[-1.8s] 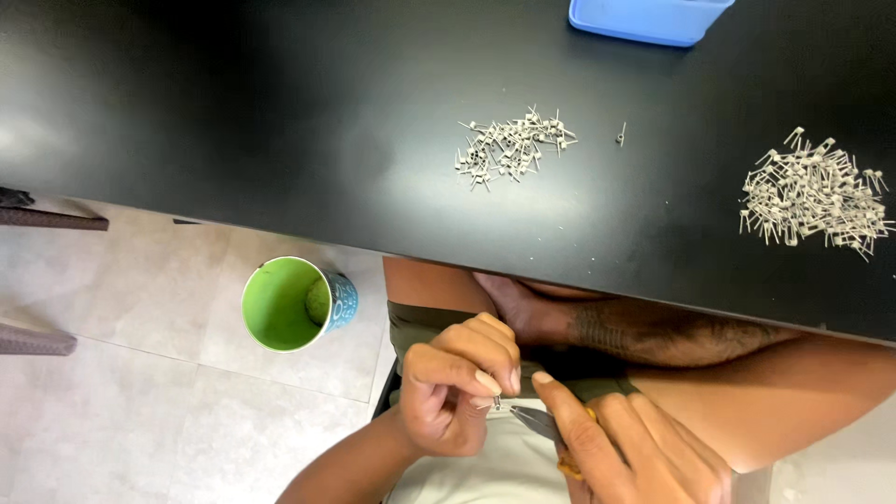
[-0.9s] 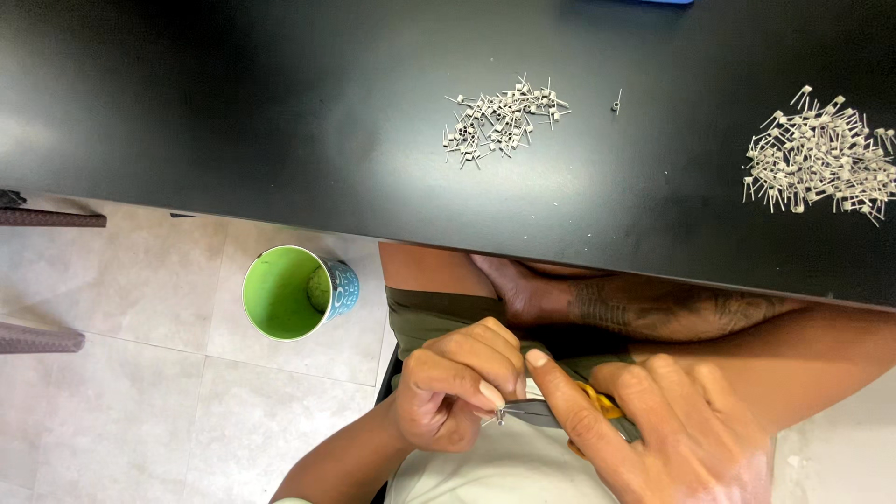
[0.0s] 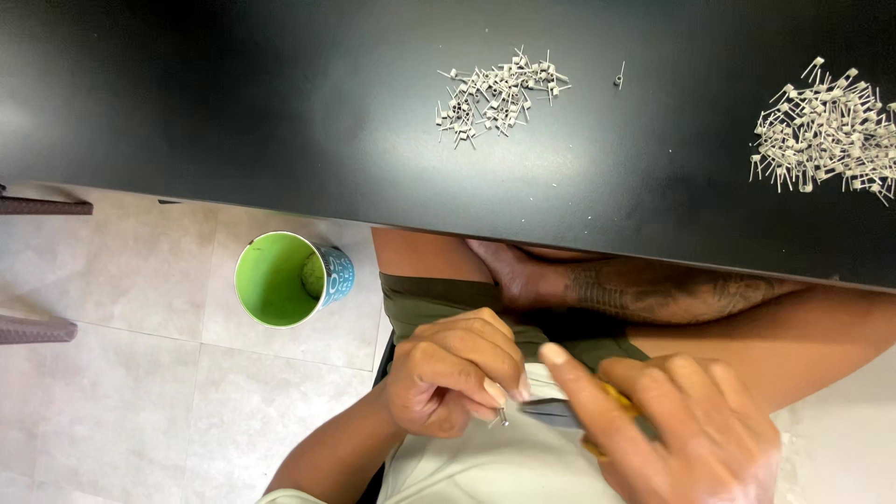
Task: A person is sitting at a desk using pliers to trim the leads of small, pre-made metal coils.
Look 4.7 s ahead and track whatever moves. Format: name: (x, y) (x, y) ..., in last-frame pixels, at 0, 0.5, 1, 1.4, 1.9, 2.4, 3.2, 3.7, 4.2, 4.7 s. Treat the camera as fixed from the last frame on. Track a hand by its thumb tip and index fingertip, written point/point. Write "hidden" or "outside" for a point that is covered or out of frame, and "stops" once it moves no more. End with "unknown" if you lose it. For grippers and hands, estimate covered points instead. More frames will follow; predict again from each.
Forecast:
orange and black pliers: (605, 417) (579, 427) (570, 433) (567, 443) (571, 459) (647, 445) (561, 399) (562, 407) (587, 406) (724, 413)
yellow-handled coil rod tool: (497, 416) (501, 408) (494, 406) (472, 433) (475, 479) (483, 349) (498, 363) (500, 363) (527, 352) (540, 370)
small metal coil: (504, 414) (505, 416) (495, 410) (473, 437) (477, 480) (513, 337) (519, 351) (516, 355) (536, 352) (701, 228)
left hand: (494, 406)/(500, 402) (495, 410)/(491, 401) (490, 392)/(486, 398) (462, 418)/(472, 420) (468, 461)/(480, 463) (517, 329)/(505, 348) (524, 340)/(508, 356) (520, 346)/(504, 358) (542, 348)/(523, 358) (700, 212)/(664, 214)
right hand: (621, 388)/(552, 343) (600, 406)/(543, 368) (594, 397)/(533, 369) (573, 428)/(520, 379) (573, 417)/(531, 419) (609, 431)/(589, 402) (537, 399)/(534, 380) (536, 402)/(531, 376) (561, 405)/(553, 373) (689, 410)/(674, 360)

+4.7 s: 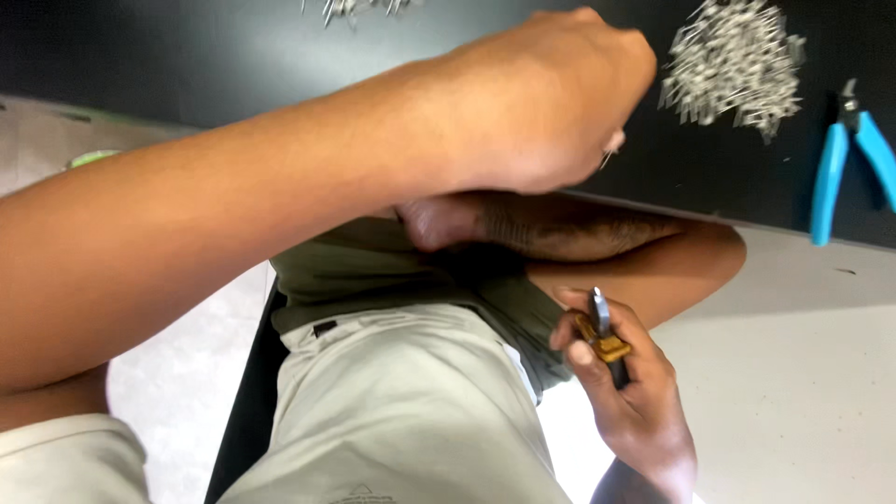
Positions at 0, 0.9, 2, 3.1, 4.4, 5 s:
orange and black pliers: (608, 346) (463, 59) (648, 216) (514, 318) (492, 348) (517, 442)
yellow-handled coil rod tool: (434, 315) (457, 342) (429, 278) (412, 276) (404, 294) (433, 293)
small metal coil: hidden hidden (550, 156) (455, 255) (451, 289) (455, 487)
left hand: (608, 136)/(572, 137) (484, 343)/(469, 362) (464, 283)/(483, 274) (444, 278)/(449, 258) (451, 277)/(438, 320) (449, 492)/outside
right hand: (578, 346)/(566, 297) (435, 25)/(424, 2) (558, 166)/(594, 165) (487, 324)/(502, 278) (458, 345)/(450, 326) (521, 414)/(479, 397)

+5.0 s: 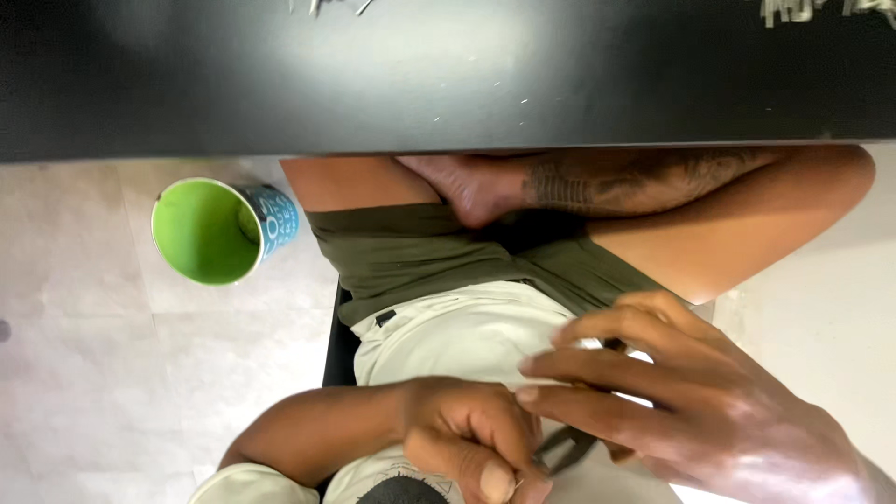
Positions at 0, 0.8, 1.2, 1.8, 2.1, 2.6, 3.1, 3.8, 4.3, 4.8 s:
orange and black pliers: (577, 437) (579, 332) (569, 331) (597, 326) (597, 320) (602, 304) (590, 333) (524, 345) (524, 331) (531, 334)
yellow-handled coil rod tool: (470, 285) (513, 280) (511, 277) (492, 321) (493, 314) (511, 270) (482, 313) (387, 358) (417, 359) (422, 365)
small metal coil: (515, 483) (528, 275) (524, 272) (529, 290) (527, 280) (522, 254) (490, 312) (398, 354) (427, 354) (430, 359)
left hand: (505, 493)/outside (512, 275)/(531, 300) (508, 275)/(517, 302) (520, 269)/(516, 331) (523, 270)/(508, 327) (504, 275)/(519, 254) (467, 309)/(469, 294) (370, 343)/(375, 337) (414, 334)/(422, 341) (421, 341)/(418, 348)
right hand: (581, 404)/(530, 392) (545, 325)/(538, 286) (535, 322)/(530, 280) (558, 316)/(546, 294) (563, 308)/(551, 289) (577, 288)/(564, 276) (600, 303)/(547, 275) (541, 330)/(476, 270) (546, 279)/(471, 264) (521, 294)/(471, 271)

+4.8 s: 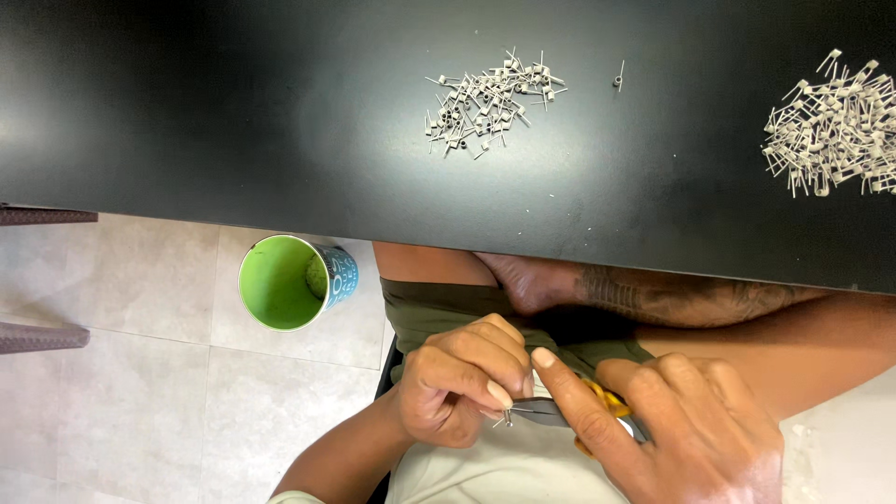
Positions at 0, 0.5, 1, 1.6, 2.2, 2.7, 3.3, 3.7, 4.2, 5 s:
orange and black pliers: (591, 409) (613, 416) (585, 433) (578, 438) (573, 454) (586, 440) (579, 401) (576, 399) (581, 410) (589, 414)
yellow-handled coil rod tool: (500, 419) (506, 419) (512, 413) (503, 412) (480, 467) (464, 377) (510, 358) (517, 361) (522, 358) (517, 363)
small metal coil: (507, 414) (513, 416) (515, 419) (504, 414) (482, 466) (509, 425) (539, 347) (539, 349) (537, 352) (531, 363)
left hand: (501, 399)/(498, 404) (507, 406)/(514, 406) (502, 416)/(501, 405) (496, 394)/(494, 399) (473, 447)/(480, 450) (503, 402)/(499, 404) (546, 335)/(525, 358) (542, 338)/(525, 356) (538, 344)/(523, 360) (534, 358)/(515, 372)
right hand: (584, 374)/(545, 348) (618, 388)/(559, 354) (594, 416)/(554, 376) (606, 415)/(543, 379) (581, 424)/(532, 408) (599, 410)/(557, 386) (552, 407)/(551, 372) (548, 401)/(548, 372) (551, 401)/(553, 382) (561, 409)/(559, 370)

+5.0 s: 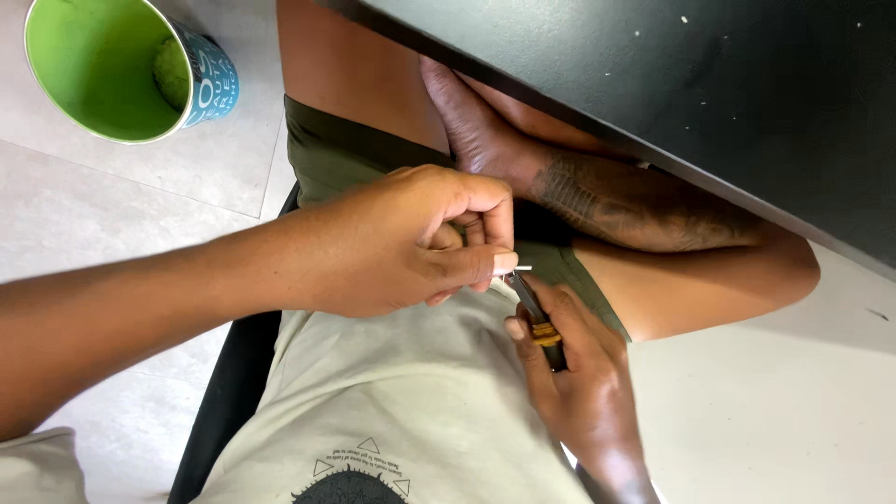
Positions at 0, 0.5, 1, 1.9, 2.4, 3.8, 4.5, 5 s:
orange and black pliers: (543, 332) (815, 109) (848, 101) stops
yellow-handled coil rod tool: (490, 266) (641, 254) (815, 188) outside outside (845, 198) (805, 145) (808, 149)
small metal coil: (510, 270) (682, 164) (890, 33) outside outside hidden hidden hidden
left hand: (516, 264)/(485, 277) (656, 175)/(626, 172) (854, 41)/(799, 66) unknown
right hand: (516, 323)/(519, 275) (781, 109)/(840, 39) outside unknown

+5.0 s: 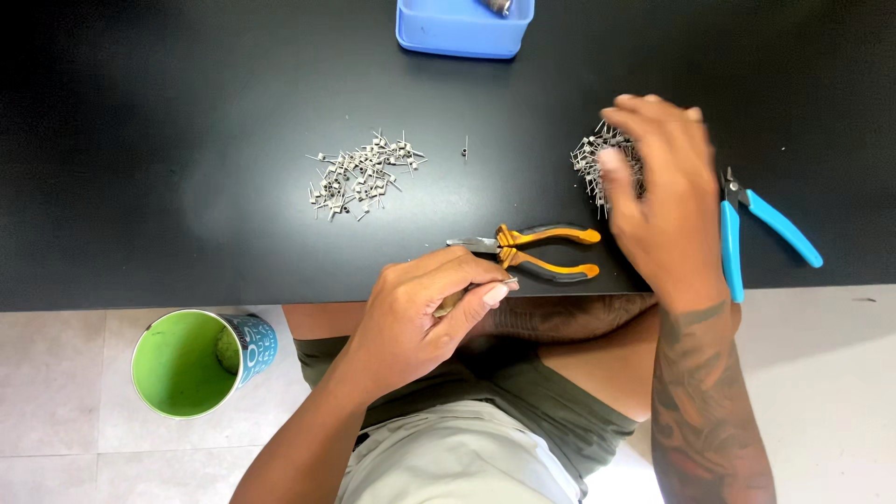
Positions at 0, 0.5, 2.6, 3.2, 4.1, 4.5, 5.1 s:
yellow-handled coil rod tool: (459, 298) hidden hidden hidden (455, 321) stops
right hand: (610, 149)/(605, 117) (515, 265)/(511, 218) (532, 296)/(533, 291) (530, 295)/(531, 291) (541, 300)/(539, 294) stops

